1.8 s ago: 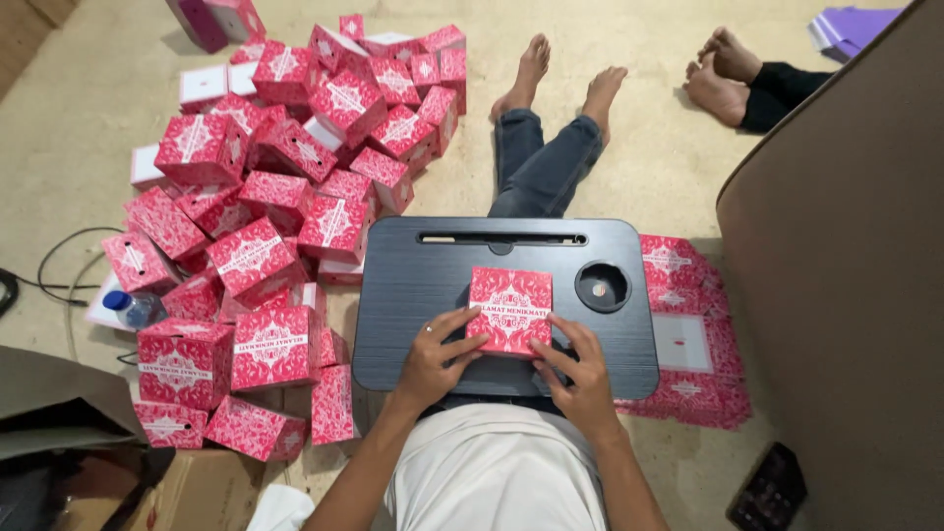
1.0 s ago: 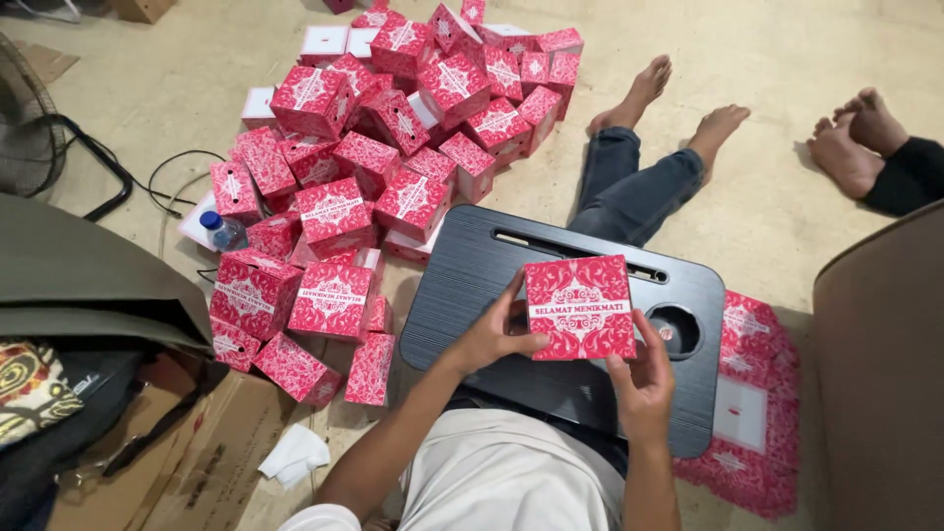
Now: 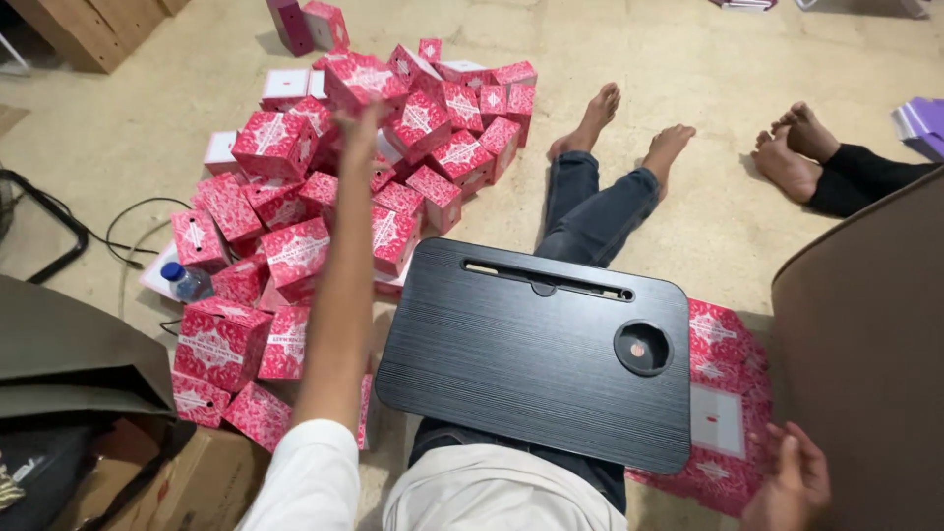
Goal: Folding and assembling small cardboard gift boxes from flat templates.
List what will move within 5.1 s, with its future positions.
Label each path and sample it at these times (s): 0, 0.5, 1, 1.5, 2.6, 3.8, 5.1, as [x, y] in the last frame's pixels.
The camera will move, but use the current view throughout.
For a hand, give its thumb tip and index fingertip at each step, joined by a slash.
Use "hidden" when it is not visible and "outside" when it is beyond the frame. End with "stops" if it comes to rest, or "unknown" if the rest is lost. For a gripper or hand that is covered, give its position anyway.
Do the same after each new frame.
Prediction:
pink patterned gift box: [363, 84] [330, 76] stops
pink cardboard box template: [715, 417] [715, 417] [715, 417] [715, 417] [731, 405] [845, 364] [537, 348]
left hand: [377, 91]/[330, 114] [524, 308]/[525, 275] [522, 368]/[526, 337] [523, 370]/[526, 339] [519, 368]/[524, 336] [519, 367]/[521, 335] [570, 407]/[552, 338]
right hand: [790, 436]/[792, 427] [643, 437]/[665, 431] [657, 443]/[676, 433] [653, 443]/[656, 443] [668, 453]/[680, 430] [865, 462]/[855, 440] [671, 385]/[659, 375]

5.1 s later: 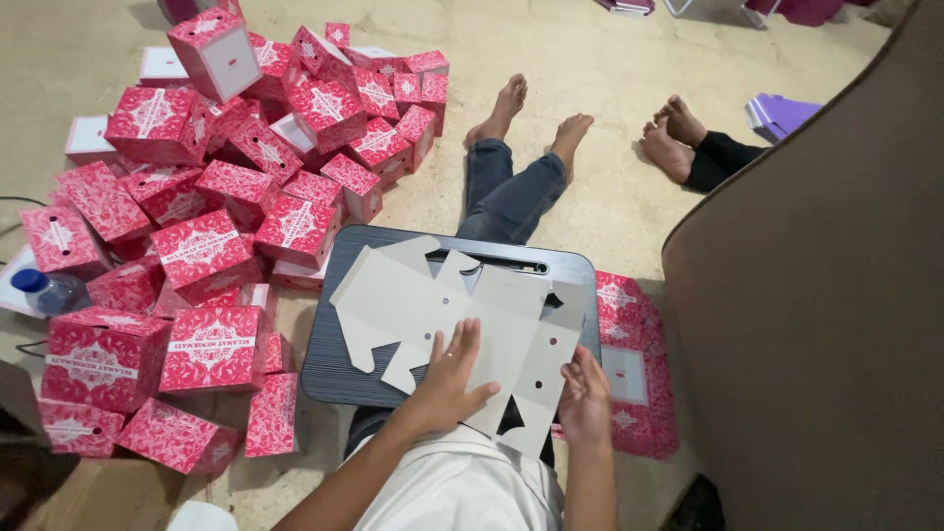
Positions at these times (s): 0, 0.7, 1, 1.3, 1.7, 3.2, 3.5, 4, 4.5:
pink cardboard box template: [460, 327] [453, 333] [451, 329] [440, 323] [434, 315] [436, 308] stops
left hand: [498, 385]/[476, 321] [495, 390]/[465, 313] [483, 376]/[473, 314] [484, 380]/[489, 334] [479, 374]/[486, 335] [488, 383]/[487, 332] stops
right hand: [586, 354]/[575, 347] [505, 364]/[542, 326] [495, 365]/[526, 329] [495, 372]/[500, 361] [493, 389]/[495, 385] [523, 331]/[521, 322] [519, 334]/[519, 324] [506, 368]/[500, 357] [489, 410]/[480, 398]

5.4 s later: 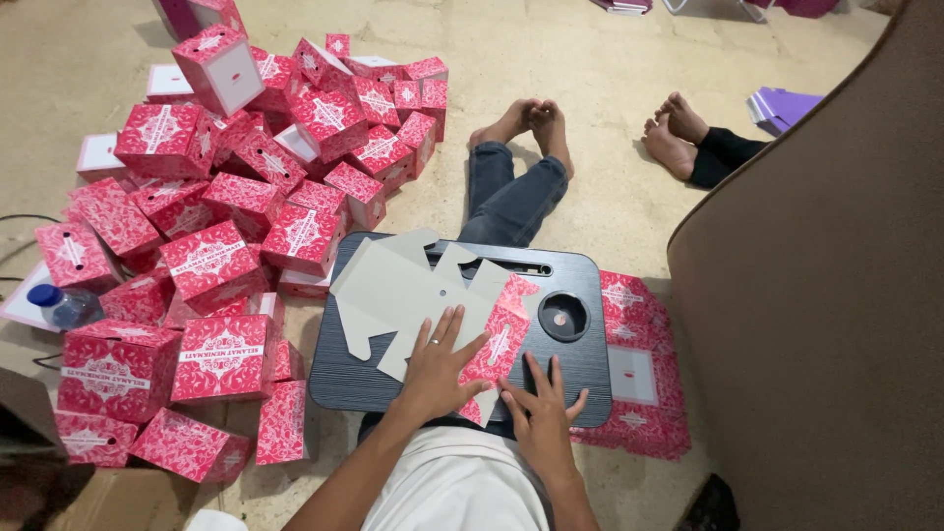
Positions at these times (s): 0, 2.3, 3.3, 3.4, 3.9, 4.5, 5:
left hand: [490, 384]/[490, 331] [487, 383]/[485, 335] [489, 381]/[478, 323] [492, 386]/[479, 328] [489, 386]/[465, 363] [494, 389]/[470, 362] [499, 369]/[488, 336]

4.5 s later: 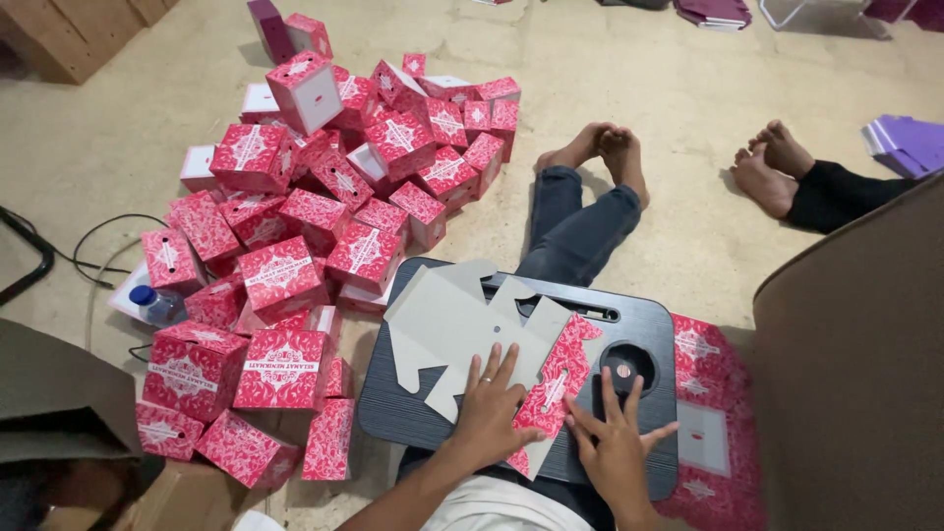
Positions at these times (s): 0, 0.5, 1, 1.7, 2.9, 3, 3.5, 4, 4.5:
left hand: [546, 436]/[523, 402] [554, 420]/[544, 379] [509, 399]/[521, 388] [464, 381]/[459, 341] [469, 408]/[485, 356] [483, 411]/[494, 358] [505, 414]/[504, 355] [509, 413]/[504, 355] [496, 380]/[479, 322]
right hand: [568, 424]/[559, 399] [571, 415]/[596, 376] [512, 441]/[534, 382] [497, 447]/[508, 389] [500, 448]/[488, 418] [503, 445]/[488, 416] [524, 422]/[510, 399] [535, 402]/[532, 374] [534, 488]/[506, 480]

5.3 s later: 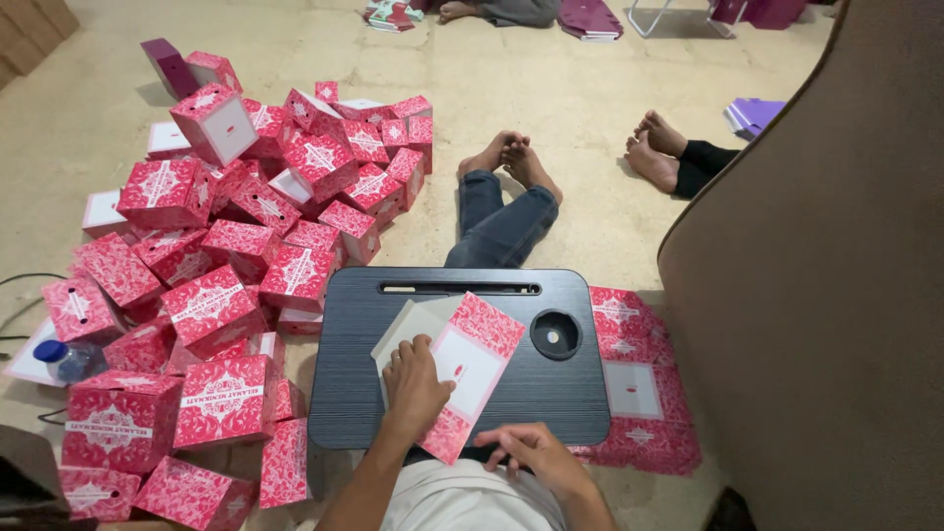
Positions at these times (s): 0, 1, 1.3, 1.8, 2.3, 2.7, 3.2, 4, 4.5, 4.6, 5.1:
pink cardboard box template: [454, 366] [475, 359] [474, 367] [431, 374] [441, 346] [437, 346] [438, 348] [438, 347] [441, 353] [441, 352] [426, 350]
left hand: [454, 385]/[431, 348] [379, 347]/[397, 352] [395, 359]/[427, 342] [380, 361]/[390, 330] [480, 380]/[499, 372] [484, 394]/[494, 365] [488, 393]/[490, 343] [481, 397]/[484, 347] [466, 393]/[434, 341] [465, 393]/[435, 340] [472, 400]/[471, 365]
right hand: [499, 435]/[478, 440] [578, 421]/[572, 353] [545, 404]/[564, 356] [458, 442]/[460, 391] [473, 425]/[485, 377] [496, 414]/[489, 383] [500, 398]/[486, 364] [499, 406]/[480, 377] [486, 413]/[475, 395] [484, 416]/[475, 396] [480, 422]/[472, 395]

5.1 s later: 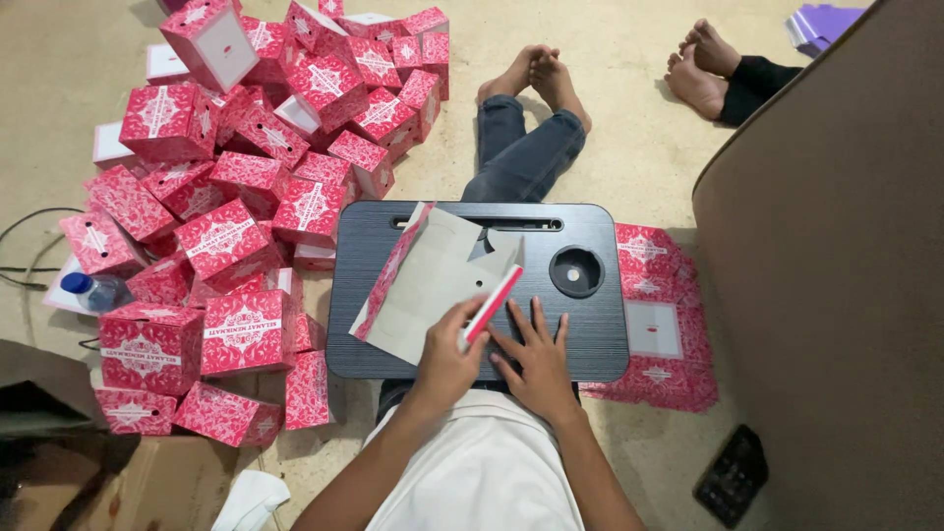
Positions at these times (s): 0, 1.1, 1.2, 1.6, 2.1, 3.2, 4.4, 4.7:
pink cardboard box template: [438, 286] [481, 256] [483, 260] stops
left hand: [485, 337]/[484, 303] [490, 345]/[474, 328] [488, 344]/[478, 306] [494, 357]/[483, 288] [497, 347]/[490, 301] [502, 358]/[475, 301] [509, 364]/[480, 309] [509, 363]/[480, 307]
right hand: [493, 358]/[486, 332] [523, 341]/[528, 308] [512, 343]/[512, 310] [505, 357]/[498, 335] [513, 363]/[497, 344] [517, 362]/[497, 342] [515, 347]/[508, 328] [514, 323]/[510, 308]

